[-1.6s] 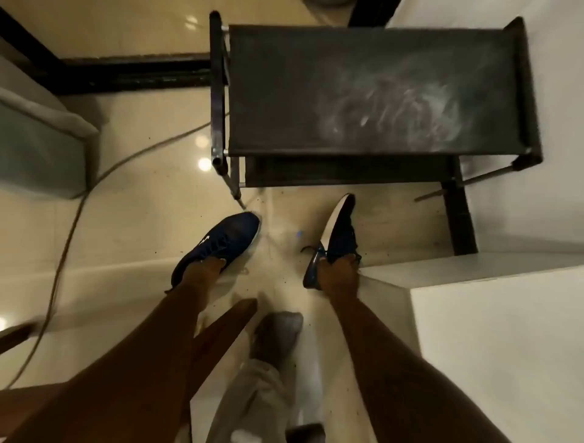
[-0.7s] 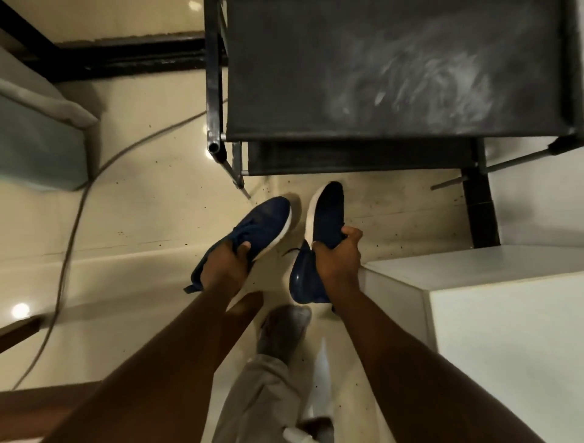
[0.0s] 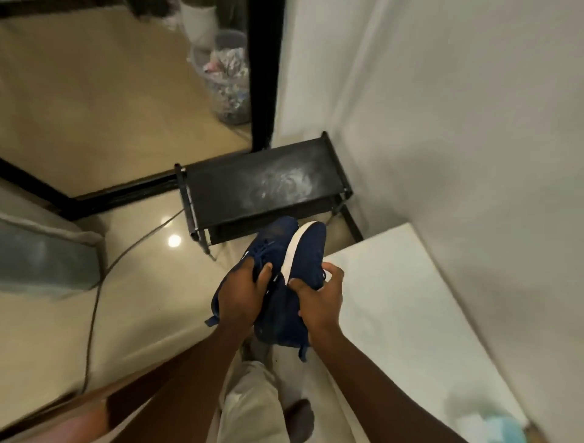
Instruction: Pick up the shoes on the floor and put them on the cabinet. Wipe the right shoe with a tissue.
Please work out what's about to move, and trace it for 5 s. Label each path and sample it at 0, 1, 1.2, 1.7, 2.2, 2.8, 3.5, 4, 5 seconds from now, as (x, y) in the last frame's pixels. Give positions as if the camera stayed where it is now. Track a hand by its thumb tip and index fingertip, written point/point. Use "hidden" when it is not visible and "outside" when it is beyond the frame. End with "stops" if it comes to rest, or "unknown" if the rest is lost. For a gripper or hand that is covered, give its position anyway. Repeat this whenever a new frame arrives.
navy blue sneaker: (256, 261) (390, 292) (394, 293) (380, 297) stops
navy blue sneaker: (297, 279) (439, 383) (429, 384) (389, 425) (406, 438) (421, 406) (417, 400) (416, 401) (404, 394)
white tissue: (473, 427) (473, 427) (473, 427) (473, 427) (473, 427) (477, 438) outside outside (473, 416)
left hand: (267, 261)/(261, 265) (412, 311)/(399, 311) (413, 320)/(398, 328) (412, 387)/(403, 380) outside/(425, 431) (456, 411)/(447, 408) (459, 406)/(449, 404) (444, 392)/(440, 382) (413, 411)/(423, 387)
right hand: (292, 281)/(320, 266) (422, 372)/(461, 375) (409, 359)/(448, 368) (406, 430)/(447, 434) outside outside outside outside (472, 412)/(483, 414)

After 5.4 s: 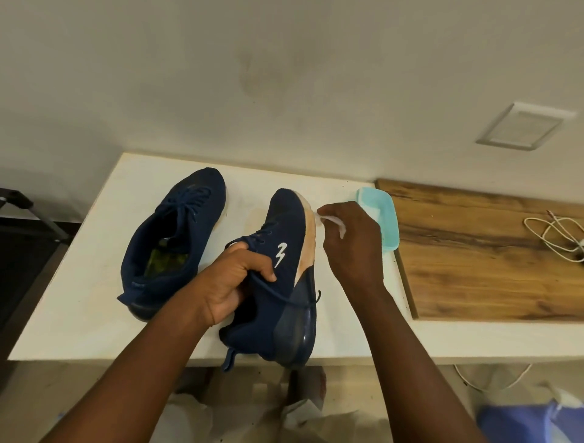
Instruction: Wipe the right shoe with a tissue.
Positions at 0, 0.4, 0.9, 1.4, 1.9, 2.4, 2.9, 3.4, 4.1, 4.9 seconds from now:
navy blue sneaker: (278, 279) (270, 278) (267, 279) (268, 277) stops
white tissue: (333, 223) (319, 231) (300, 240) (305, 240) (304, 253) (295, 274) (286, 275) (300, 247) (294, 261) (289, 259)
left hand: (272, 282)/(285, 252) (286, 251)/(281, 247) (284, 252)/(281, 247) (286, 251)/(283, 247) (283, 245)/(281, 244) stops
right hand: (325, 216)/(322, 211) (304, 250)/(295, 231) (302, 248)/(289, 236) (305, 247)/(297, 235) (304, 259)/(296, 244) (292, 278)/(281, 267) (286, 277)/(272, 267) (306, 249)/(290, 240) (296, 266)/(282, 253) (294, 267)/(279, 255)

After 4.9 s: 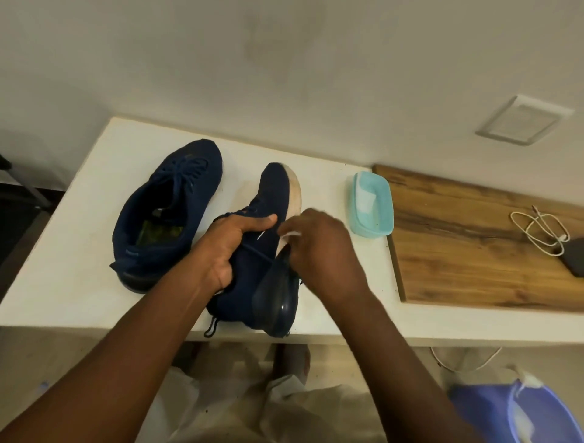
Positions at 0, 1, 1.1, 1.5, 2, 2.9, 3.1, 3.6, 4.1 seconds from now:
white tissue: (291, 235) (313, 233) (317, 219) (301, 237) (309, 201) (320, 199) (314, 215) (299, 212) (319, 196)
left hand: (280, 220)/(278, 220) (284, 223)/(281, 221) (286, 222)/(282, 221) (281, 221)/(279, 220) (288, 225)/(286, 225) (291, 227)/(287, 225) (288, 225)/(285, 223) (285, 226)/(282, 223) (291, 227)/(286, 224)
right hand: (293, 244)/(279, 232) (313, 237)/(298, 229) (314, 223)/(302, 214) (300, 244)/(287, 232) (311, 202)/(298, 195) (321, 203)/(311, 193) (314, 217)/(303, 208) (305, 211)/(289, 206) (323, 200)/(309, 190)

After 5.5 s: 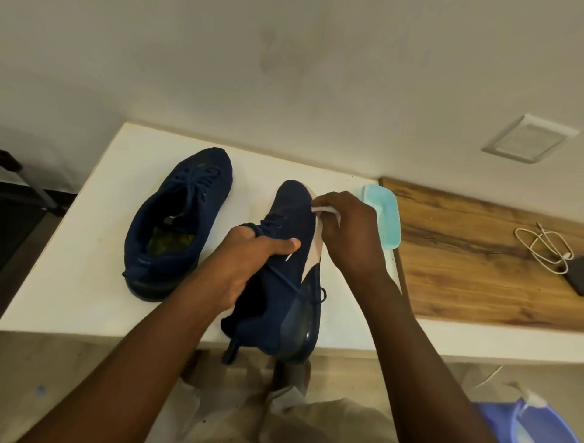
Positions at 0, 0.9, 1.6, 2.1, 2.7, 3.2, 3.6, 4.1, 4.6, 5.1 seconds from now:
white tissue: (326, 211) (303, 213) (307, 196) (311, 185) (319, 197) (331, 201) (319, 185) (319, 200) (313, 188) (309, 192)
left hand: (302, 243)/(290, 242) (316, 254)/(296, 209) (316, 247)/(295, 208) (315, 248)/(289, 206) stops
right hand: (329, 211)/(315, 204) (306, 216)/(292, 211) (307, 198)/(297, 196) (312, 188)/(298, 191) (306, 190)/(306, 187) (329, 186)/(332, 178) (303, 190)/(309, 188) (301, 192)/(304, 195) (310, 188)/(300, 183) (302, 194)/(292, 194)

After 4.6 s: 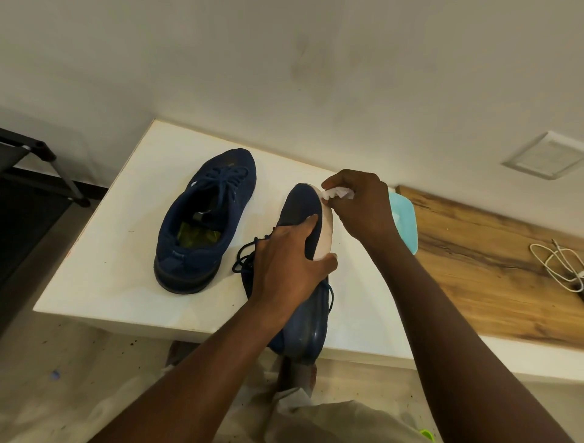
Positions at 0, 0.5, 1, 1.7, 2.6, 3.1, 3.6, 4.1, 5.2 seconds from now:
white tissue: (338, 193) (334, 196) (338, 204) (342, 212) (323, 181) (311, 176) (318, 175) (330, 193) (325, 185)
right hand: (334, 192)/(324, 187) (327, 197)/(318, 197) (334, 203)/(323, 200) (335, 210)/(329, 207) (329, 184)/(314, 185) (321, 182)/(305, 180) (322, 179)/(311, 179) (330, 195)/(319, 193) (316, 180)/(318, 178)

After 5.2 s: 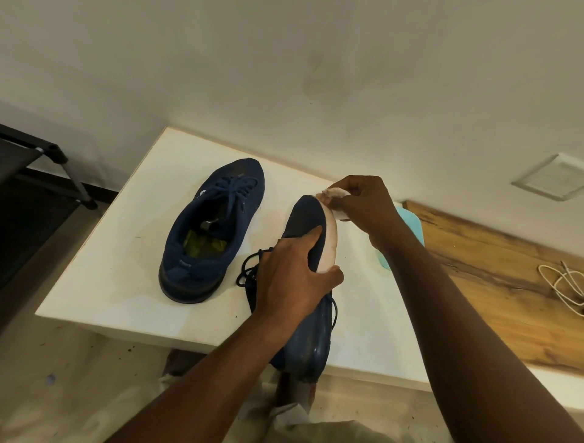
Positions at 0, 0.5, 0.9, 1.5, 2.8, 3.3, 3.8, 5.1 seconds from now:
white tissue: (334, 198) (344, 203) (319, 199) (327, 209) (332, 271) (338, 268) (352, 271) (320, 306)
left hand: (340, 262)/(314, 219) (340, 262)/(314, 219) (341, 263)/(317, 221) (340, 264)/(319, 221) (345, 305)/(323, 225) (348, 314)/(329, 229) (341, 348)/(332, 238) (304, 306)/(285, 293)
right hand: (325, 193)/(328, 191) (327, 189)/(330, 187) (331, 200)/(312, 197) (340, 208)/(321, 202) (333, 280)/(327, 264) (340, 273)/(334, 260) (356, 273)/(345, 262) (321, 317)/(319, 298)

